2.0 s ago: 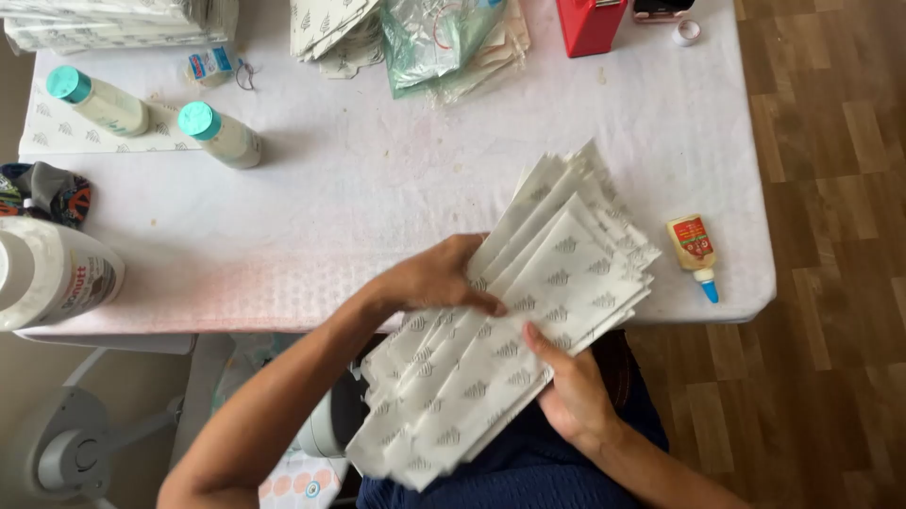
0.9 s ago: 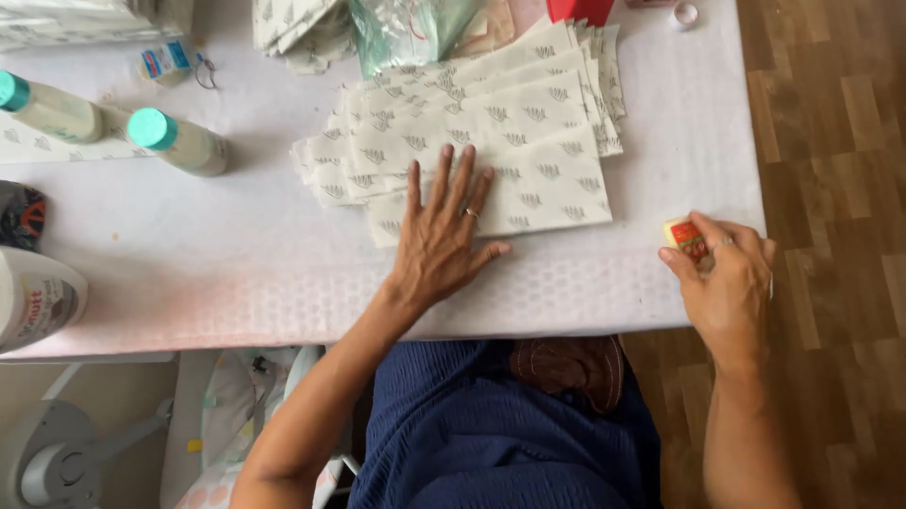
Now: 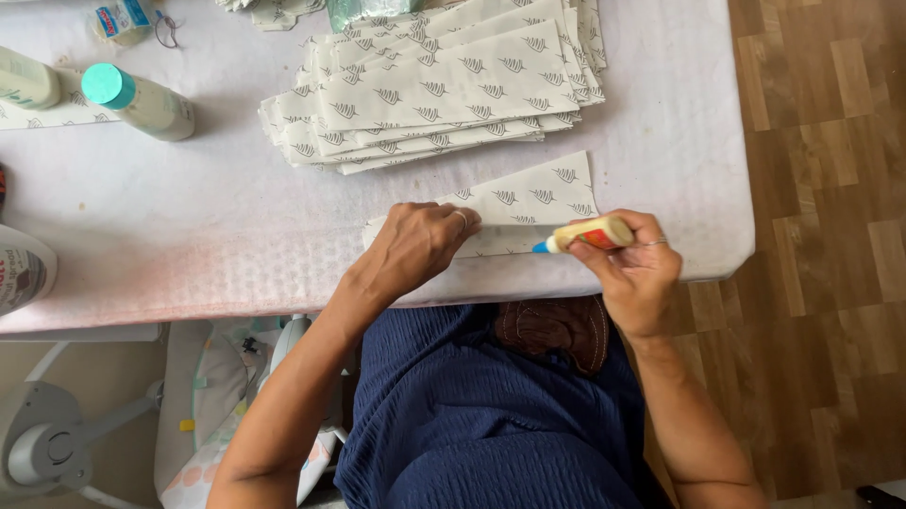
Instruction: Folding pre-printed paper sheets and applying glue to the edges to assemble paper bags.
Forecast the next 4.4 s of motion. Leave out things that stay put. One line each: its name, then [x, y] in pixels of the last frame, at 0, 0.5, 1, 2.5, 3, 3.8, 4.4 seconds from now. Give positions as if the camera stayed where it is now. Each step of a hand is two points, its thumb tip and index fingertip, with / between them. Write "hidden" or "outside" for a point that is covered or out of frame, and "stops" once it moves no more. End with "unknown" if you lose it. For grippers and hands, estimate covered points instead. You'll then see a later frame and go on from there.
glue bottle with blue tip: [590, 236] [644, 231] [573, 235] [651, 201] stops
folded printed paper bag: [498, 212] [508, 209] [487, 210] [469, 221] [468, 224] stops
left hand: [474, 226]/[464, 230] [456, 203]/[452, 207] [456, 188]/[452, 189] [406, 263]/[409, 262] [400, 263]/[407, 261] [429, 282]/[424, 258] [450, 243]/[422, 199]
right hand: [573, 245]/[602, 221] [637, 233]/[667, 216] [567, 239]/[593, 223] [556, 248]/[548, 249] [556, 247]/[551, 250] [503, 246]/[506, 174] [503, 252]/[511, 169]

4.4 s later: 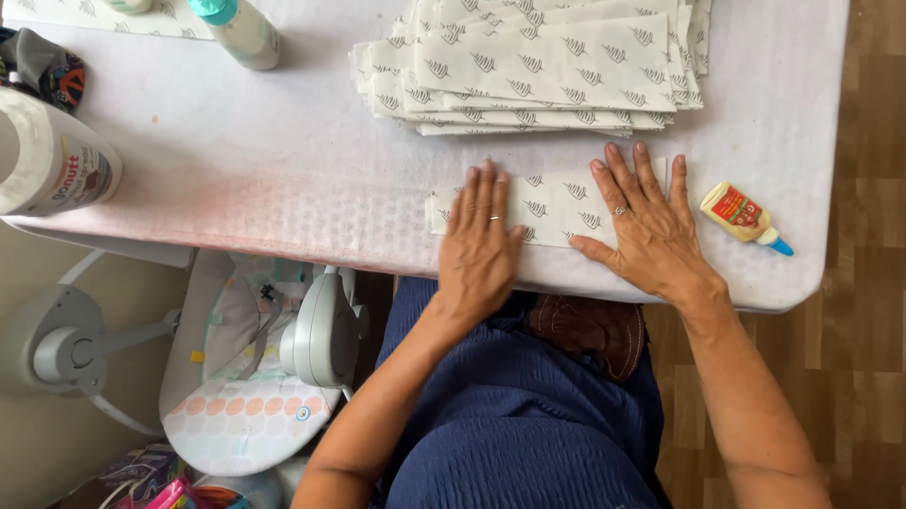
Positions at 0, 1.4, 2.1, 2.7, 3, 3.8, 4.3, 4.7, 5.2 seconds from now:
glue bottle with blue tip: [742, 216] [742, 216] [742, 216] [791, 230] [681, 238] [714, 239] [542, 228] [519, 227] [633, 284]
folded printed paper bag: [549, 206] [554, 242] [336, 152] [344, 156] stops
folded printed paper bag: hidden hidden [556, 199] [578, 198] [575, 198] [577, 197] [575, 191] [572, 197] [564, 199]
left hand: [519, 224]/[500, 175] [538, 281]/[551, 239] [325, 177]/[302, 150] [521, 218]/[515, 217] [512, 203]/[509, 202] [509, 190]/[499, 196] [507, 184]/[499, 189] [509, 193]/[504, 194] [504, 266]/[526, 234]
right hand: [572, 242]/[595, 161] [664, 231]/[684, 192] [594, 242]/[588, 230] [768, 237]/[808, 226] [669, 243]/[698, 226] [704, 235]/[734, 234] [531, 230]/[549, 216] [522, 230]/[537, 218] [658, 275]/[642, 265]

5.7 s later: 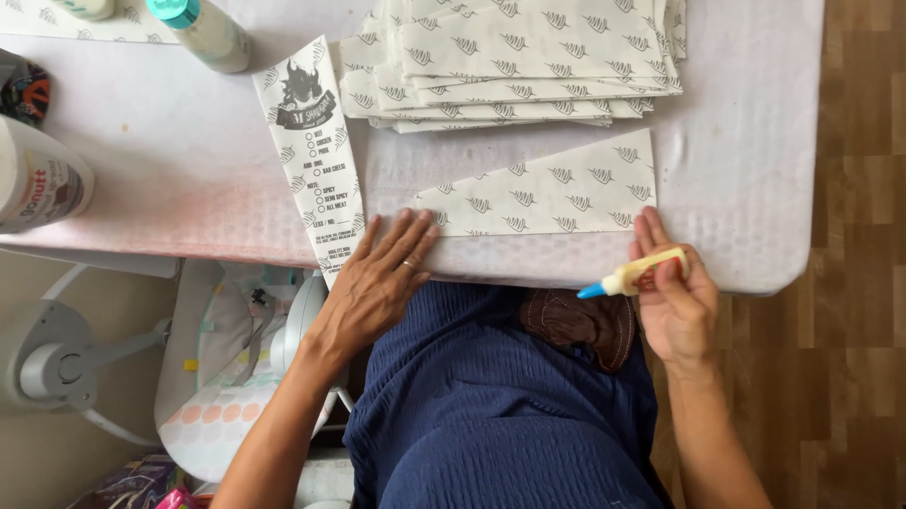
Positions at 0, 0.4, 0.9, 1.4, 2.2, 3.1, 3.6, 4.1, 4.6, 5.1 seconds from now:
glue bottle with blue tip: [641, 274] [681, 267] [696, 267] [695, 265] [724, 264] [757, 213] [736, 238] [679, 239] [727, 231] [702, 225]
folded printed paper bag: [541, 194] [542, 195] [312, 154] [307, 161] [255, 184] stops
folded printed paper bag: hidden hidden hidden hidden [550, 103] [554, 187] [553, 196] stops
left hand: [432, 274]/[442, 229] [508, 266]/[535, 222] [287, 174]/[279, 177] [357, 188]/[258, 128] [483, 147]/[507, 141] [519, 233]/[519, 192] [519, 242]/[518, 221] [514, 237]/[509, 222] [502, 198]/[494, 195] [501, 191]/[494, 194]
right hand: [667, 262]/[654, 255] [706, 257]/[699, 242] [726, 252]/[722, 253] [723, 254]/[718, 247] [755, 254]/[727, 231] [753, 211]/[781, 214] [730, 241]/[764, 234] [667, 243]/[701, 226] [714, 227]/[746, 225] [690, 223]/[720, 221]

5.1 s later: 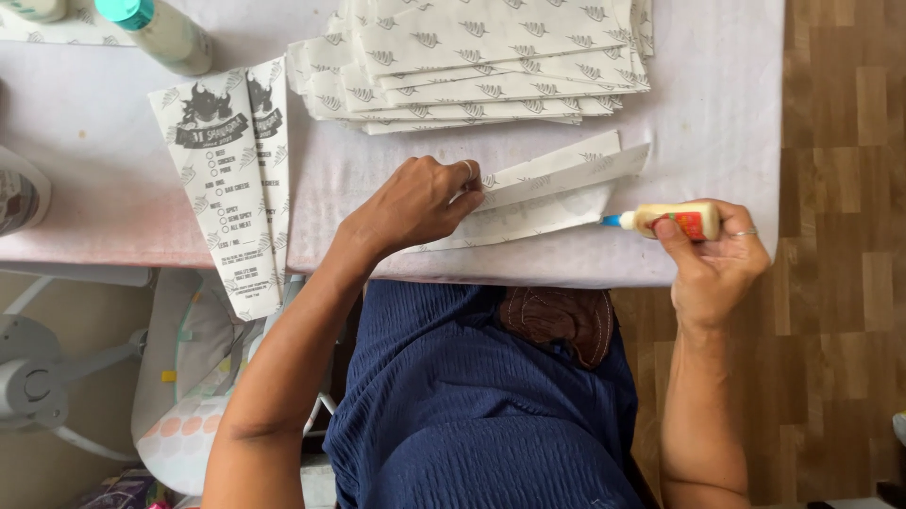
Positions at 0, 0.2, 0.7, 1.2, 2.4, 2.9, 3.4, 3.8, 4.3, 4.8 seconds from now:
glue bottle with blue tip: [672, 221] [744, 223] [695, 224] [577, 232] [552, 284] [599, 275] [617, 273] [697, 252] stops
folded printed paper bag: [531, 195] [539, 190] [535, 191] [539, 191] [529, 194] [522, 199] [519, 202] [518, 225] [236, 167] [236, 179]
left hand: [474, 190]/[468, 194] [472, 194]/[462, 195] [476, 203]/[461, 202] [474, 201]/[469, 194] [475, 276]/[503, 238] [426, 282]/[450, 246] [457, 251]/[461, 244] [449, 279]/[471, 252] [199, 212]/[200, 209] [463, 87]/[463, 38]
right hand: [662, 218]/[690, 216] [743, 219]/[769, 236] [693, 219]/[717, 222] [571, 234]/[596, 219] [559, 275]/[558, 264] [615, 265]/[609, 256] [633, 262]/[628, 251] [722, 242]/[709, 216] [711, 240]/[710, 220] [717, 238]/[701, 218]

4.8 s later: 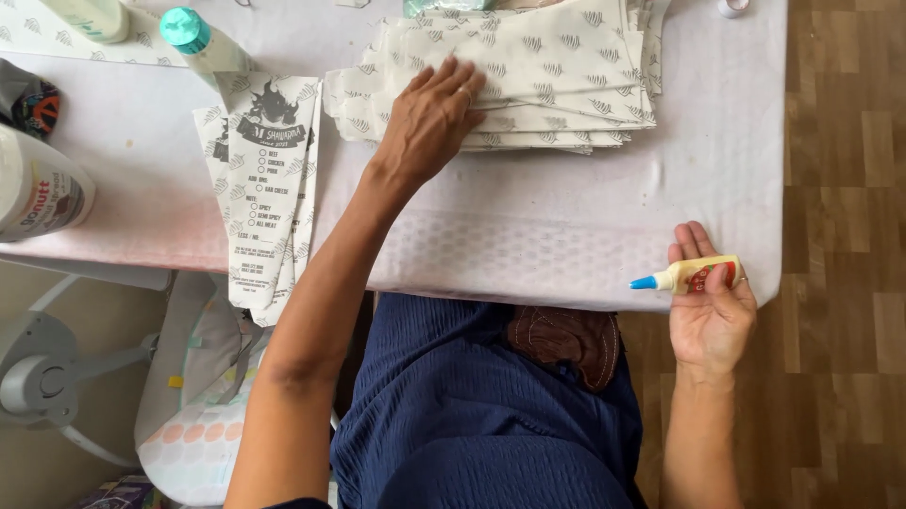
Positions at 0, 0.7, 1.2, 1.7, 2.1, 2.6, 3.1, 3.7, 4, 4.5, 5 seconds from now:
glue bottle with blue tip: [697, 277] [713, 261] [652, 257] [699, 255] [602, 249] [470, 246] [601, 261] [604, 299] [589, 295] [702, 257] [705, 256]
folded printed paper bag: [524, 54] [538, 218] [544, 215] [541, 214] [531, 211] [529, 214] [518, 220] [534, 213] [539, 215] [537, 220] [530, 218]
left hand: [481, 114]/[483, 69] [481, 258]/[483, 246] [475, 235]/[470, 235] [469, 225]/[463, 225] [464, 219]/[458, 218] [458, 213]/[457, 212] [464, 265]/[471, 245] [470, 261]/[482, 259] [471, 262]/[481, 261] [472, 257]/[474, 254] [471, 257]/[473, 257]
right hand: [719, 263]/[704, 244] [717, 251]/[731, 254] [650, 259]/[678, 246] [692, 251]/[725, 244] [597, 250]/[621, 235] [463, 252]/[476, 235] [615, 258]/[620, 246] [617, 291]/[613, 280] [598, 286]/[596, 273] [667, 229]/[678, 213] [591, 257]/[592, 257]

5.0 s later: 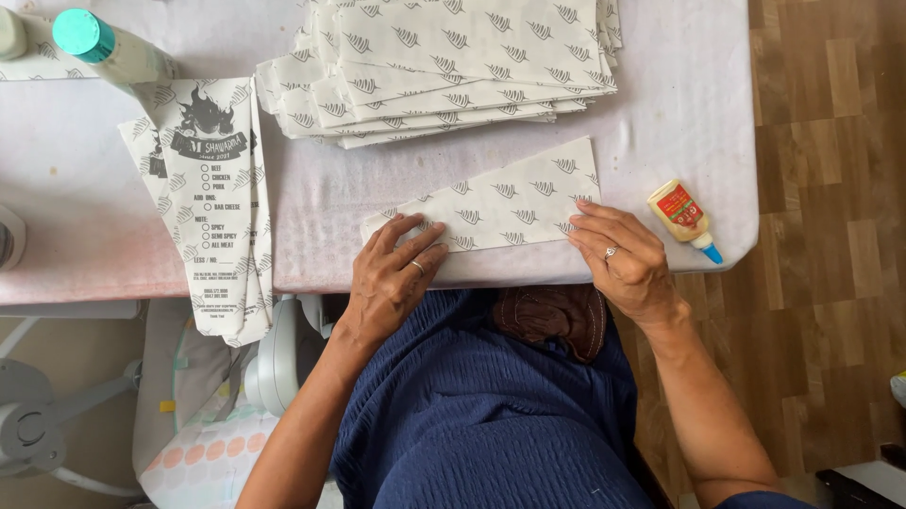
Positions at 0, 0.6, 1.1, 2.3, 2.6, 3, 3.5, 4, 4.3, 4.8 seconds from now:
glue bottle with blue tip: [682, 218] [682, 218] [682, 218] [682, 218] [682, 218] [700, 230] [616, 225] [687, 219] [610, 223] [465, 238]
folded printed paper bag: [495, 204] [487, 206] [482, 213] [190, 202] [210, 193] [211, 212] stops
folded printed paper bag: hidden hidden hidden [492, 107] [510, 203] [523, 198] [532, 196] [532, 194] [526, 189] [533, 188]
left hand: [442, 249]/[444, 249] [451, 266]/[459, 247] [381, 286]/[376, 268] [180, 250]/[141, 245] [225, 238]/[197, 232] [483, 244]/[475, 224] [464, 210]/[456, 212] [463, 205]/[453, 207] [459, 198]/[448, 201] [454, 190]/[445, 196]
right hand: [567, 233]/[568, 234] [550, 214]/[542, 205] [528, 230]/[554, 151] [529, 158]/[522, 154] [573, 233]/[568, 214] [682, 223]/[710, 200] [610, 228]/[639, 215] [687, 214]/[722, 205] [603, 222]/[632, 208] [464, 240]/[481, 224]

